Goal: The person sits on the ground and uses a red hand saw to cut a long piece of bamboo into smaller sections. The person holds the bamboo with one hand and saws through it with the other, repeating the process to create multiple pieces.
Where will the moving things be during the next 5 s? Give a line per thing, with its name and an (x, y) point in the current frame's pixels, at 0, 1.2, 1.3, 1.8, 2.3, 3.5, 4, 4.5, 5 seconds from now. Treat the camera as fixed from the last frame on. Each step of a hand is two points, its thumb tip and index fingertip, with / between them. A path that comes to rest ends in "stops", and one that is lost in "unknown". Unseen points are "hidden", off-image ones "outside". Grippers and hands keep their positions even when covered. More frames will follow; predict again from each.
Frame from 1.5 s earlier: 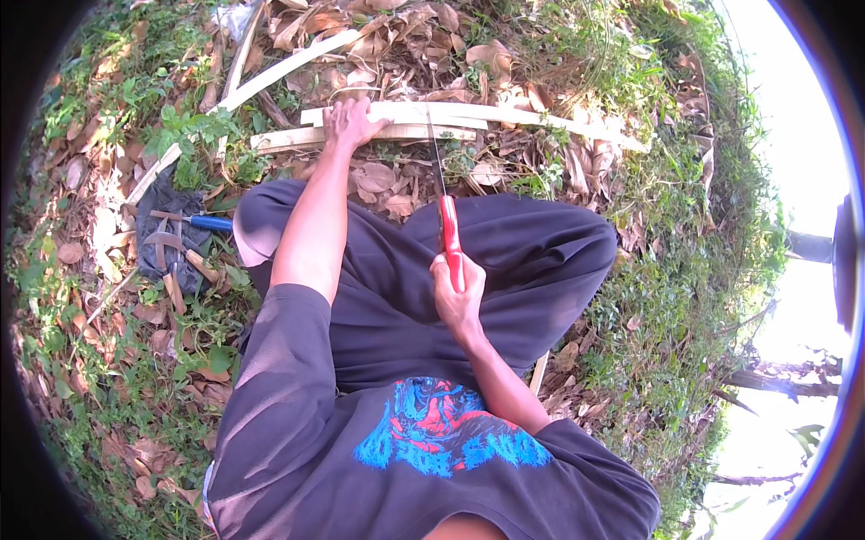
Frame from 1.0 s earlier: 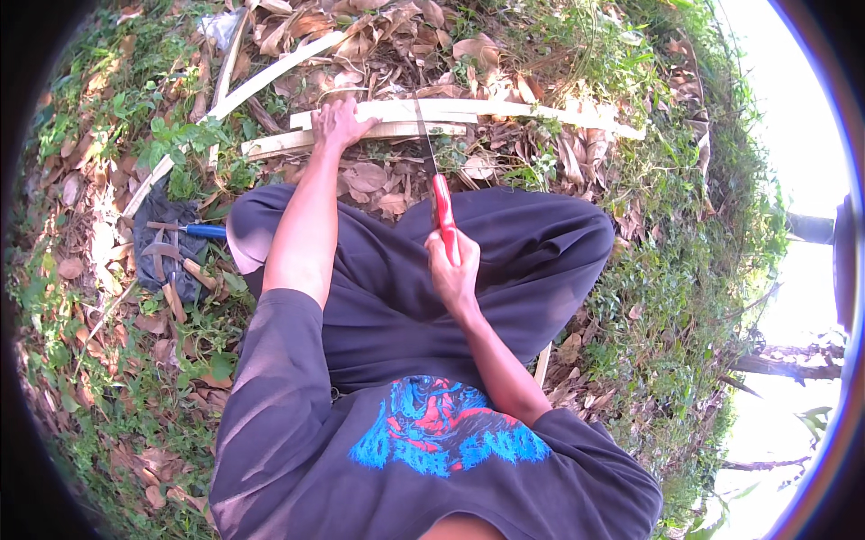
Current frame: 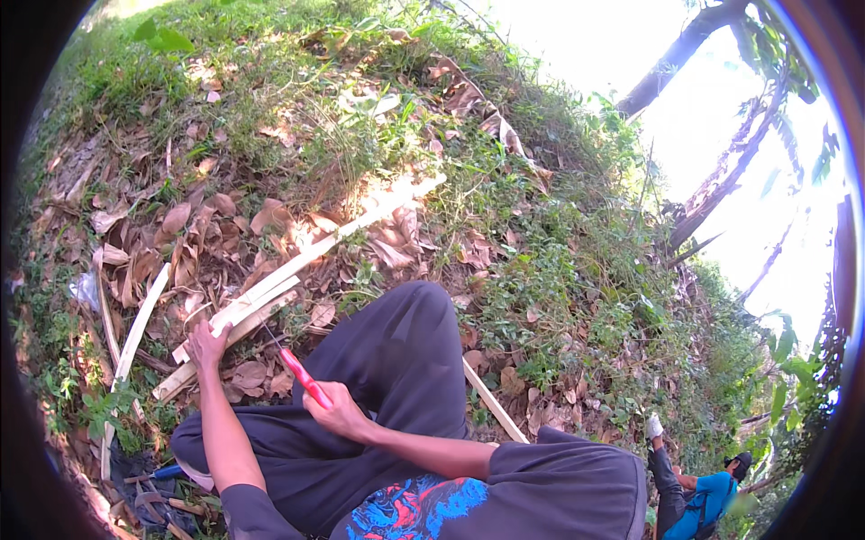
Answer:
red-handled hand saw: (286, 355) (289, 366) (287, 364) (272, 344) (275, 353) (291, 367) (290, 355) (276, 346) (277, 357)
long bamboo strip: (308, 256) (300, 260) (302, 257) (301, 257) (295, 263) stops
right hand: (307, 397)/(313, 404) (315, 407)/(319, 413) (314, 405)/(317, 410) (297, 384)/(300, 391) (302, 395)/(303, 401) (320, 409)/(319, 416) (321, 399)/(319, 408) (302, 389)/(305, 395) (303, 400)/(306, 405)

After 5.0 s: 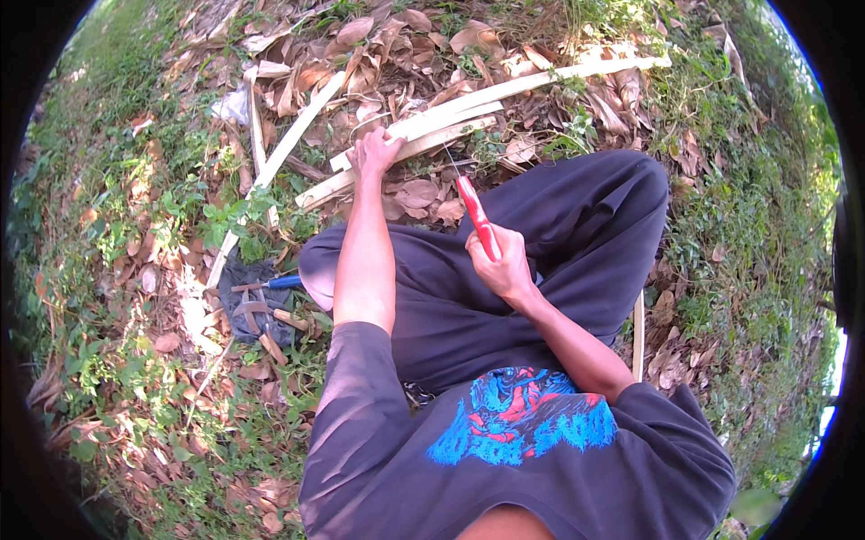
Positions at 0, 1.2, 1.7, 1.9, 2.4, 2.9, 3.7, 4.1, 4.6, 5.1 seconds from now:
red-handled hand saw: (462, 182) (470, 180) (465, 171) (464, 172) (466, 194) (477, 197) (466, 161) (469, 184) stops
right hand: (476, 238)/(477, 244) (483, 239)/(487, 246) (478, 226)/(480, 234) (479, 232)/(480, 238) (479, 256)/(483, 262) (493, 258)/(492, 263) (487, 216)/(482, 223) (491, 238)/(487, 247) (494, 234)/(488, 242) (490, 240)/(485, 250)

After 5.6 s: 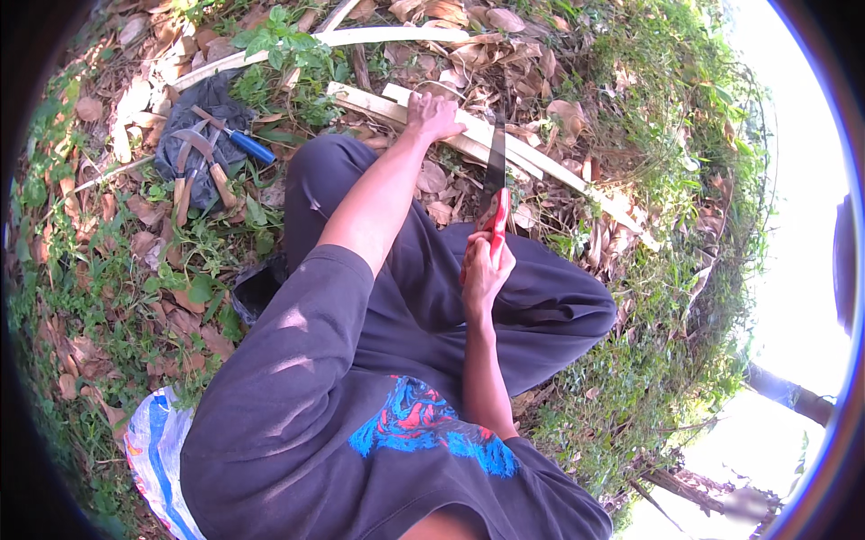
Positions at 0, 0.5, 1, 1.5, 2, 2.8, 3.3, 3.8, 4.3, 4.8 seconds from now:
red-handled hand saw: (496, 192) (487, 224) (490, 206) (498, 176) (489, 199) (491, 205) (498, 166) (487, 229) (491, 212) (496, 173)
right hand: (480, 237)/(471, 240) (464, 282)/(455, 284) (472, 254)/(464, 258) (482, 216)/(473, 219) (468, 249)/(459, 253) (472, 255)/(463, 258) (479, 209)/(470, 210) (464, 282)/(456, 285) (468, 262)/(459, 266) (468, 216)/(465, 220)

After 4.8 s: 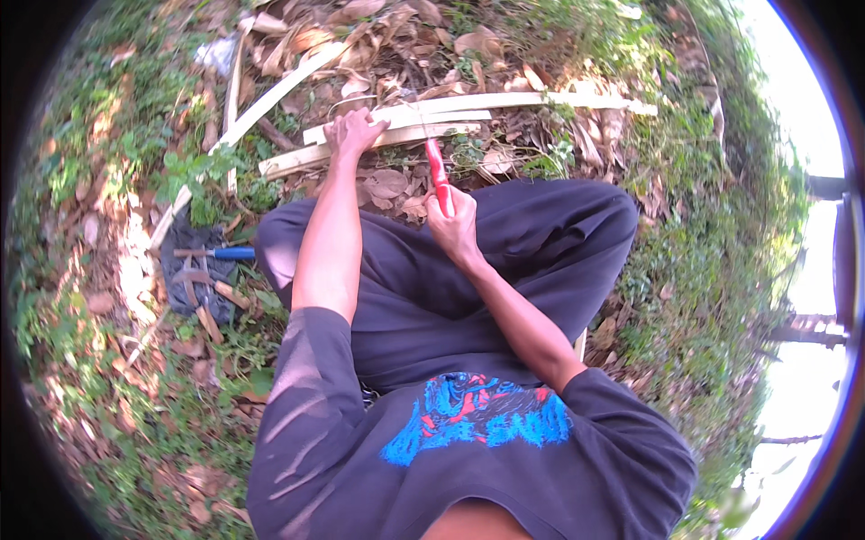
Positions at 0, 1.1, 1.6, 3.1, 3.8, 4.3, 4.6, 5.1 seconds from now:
red-handled hand saw: (431, 146) (450, 192) (442, 188) (490, 174) (513, 171) (468, 168) (459, 174) (441, 178)
long bamboo strip: (482, 101) (479, 98) (482, 98) (478, 100) (478, 100) (482, 99) (483, 99) (501, 99)
right hand: (432, 199)/(432, 204) (454, 254)/(456, 260) (444, 248)/(447, 252) (489, 241)/(480, 242) (514, 246)/(504, 244) (472, 236)/(463, 238) (462, 240)/(453, 241) (433, 237)/(432, 232)

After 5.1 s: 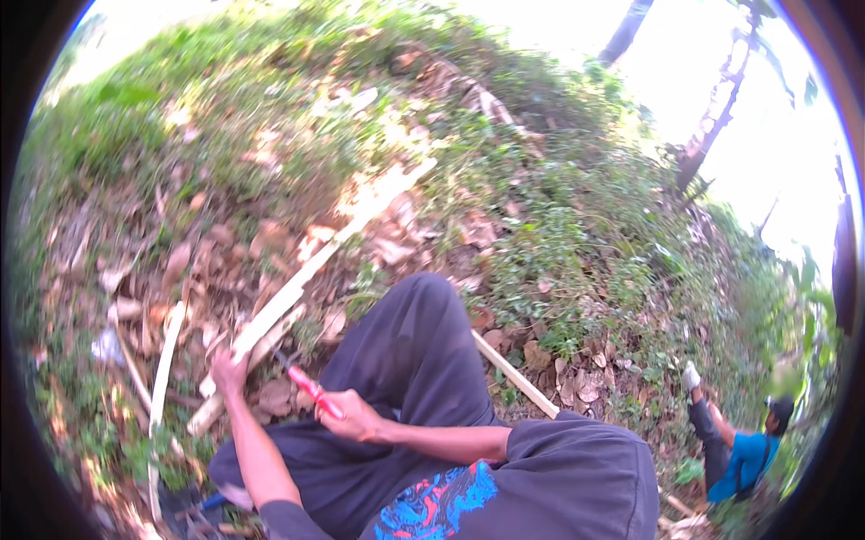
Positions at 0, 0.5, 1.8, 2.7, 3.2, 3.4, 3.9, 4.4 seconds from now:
red-handled hand saw: (293, 371) (294, 369) (298, 358) (310, 346) (333, 340) (342, 336) (334, 351) (333, 349)
long bamboo strip: (311, 267) (311, 265) (291, 288) (295, 282) (300, 278) (299, 276) (302, 277) (296, 282)
short bamboo strip: (259, 340) (255, 333) (256, 344) (236, 330) (237, 327) (247, 329) (257, 339) (245, 337)
left hand: (245, 355)/(230, 357) (245, 356)/(234, 354) (252, 350)/(242, 352) (241, 355)/(217, 340) (233, 355)/(218, 335) (235, 358)/(225, 332) (252, 360)/(238, 338) (245, 348)/(231, 339)
right hand: (319, 414)/(317, 411) (321, 408)/(318, 408) (330, 396)/(328, 401) (349, 388)/(344, 393) (371, 385)/(364, 389) (377, 381)/(370, 385) (372, 396)/(366, 401) (372, 396)/(365, 401)

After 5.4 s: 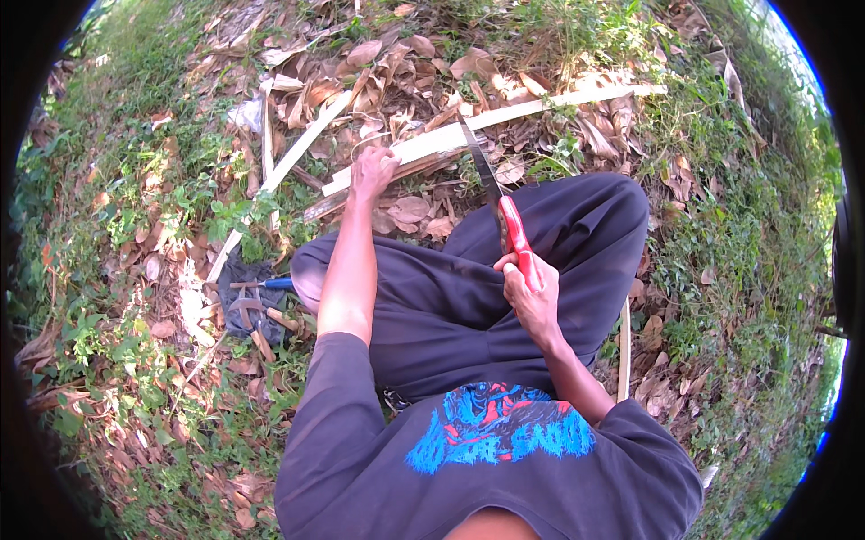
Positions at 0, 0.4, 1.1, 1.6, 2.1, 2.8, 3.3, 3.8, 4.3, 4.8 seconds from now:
red-handled hand saw: (501, 201) (467, 193) (481, 195) (487, 197) (486, 199) (467, 204) (464, 203) (470, 203) (467, 203) (461, 207)
short bamboo strip: (411, 148) (413, 153) (423, 148) (426, 149) (427, 146) (429, 148) (428, 144) (429, 144) (425, 149) (423, 149)
left hand: (398, 163)/(393, 155) (405, 155)/(399, 143) (417, 147)/(416, 148) (427, 145)/(420, 136) (430, 155)/(420, 145) (428, 149)/(422, 145) (432, 151)/(423, 133) (434, 151)/(423, 145) (424, 155)/(418, 142) (425, 150)/(419, 145)
right hand: (507, 264)/(498, 268) (472, 256)/(466, 260) (484, 256)/(477, 259) (491, 260)/(484, 263) (488, 262)/(481, 265) (474, 264)/(468, 266) (472, 263)/(467, 264) (477, 262)/(472, 264) (476, 264)/(472, 265) (468, 264)/(465, 264)

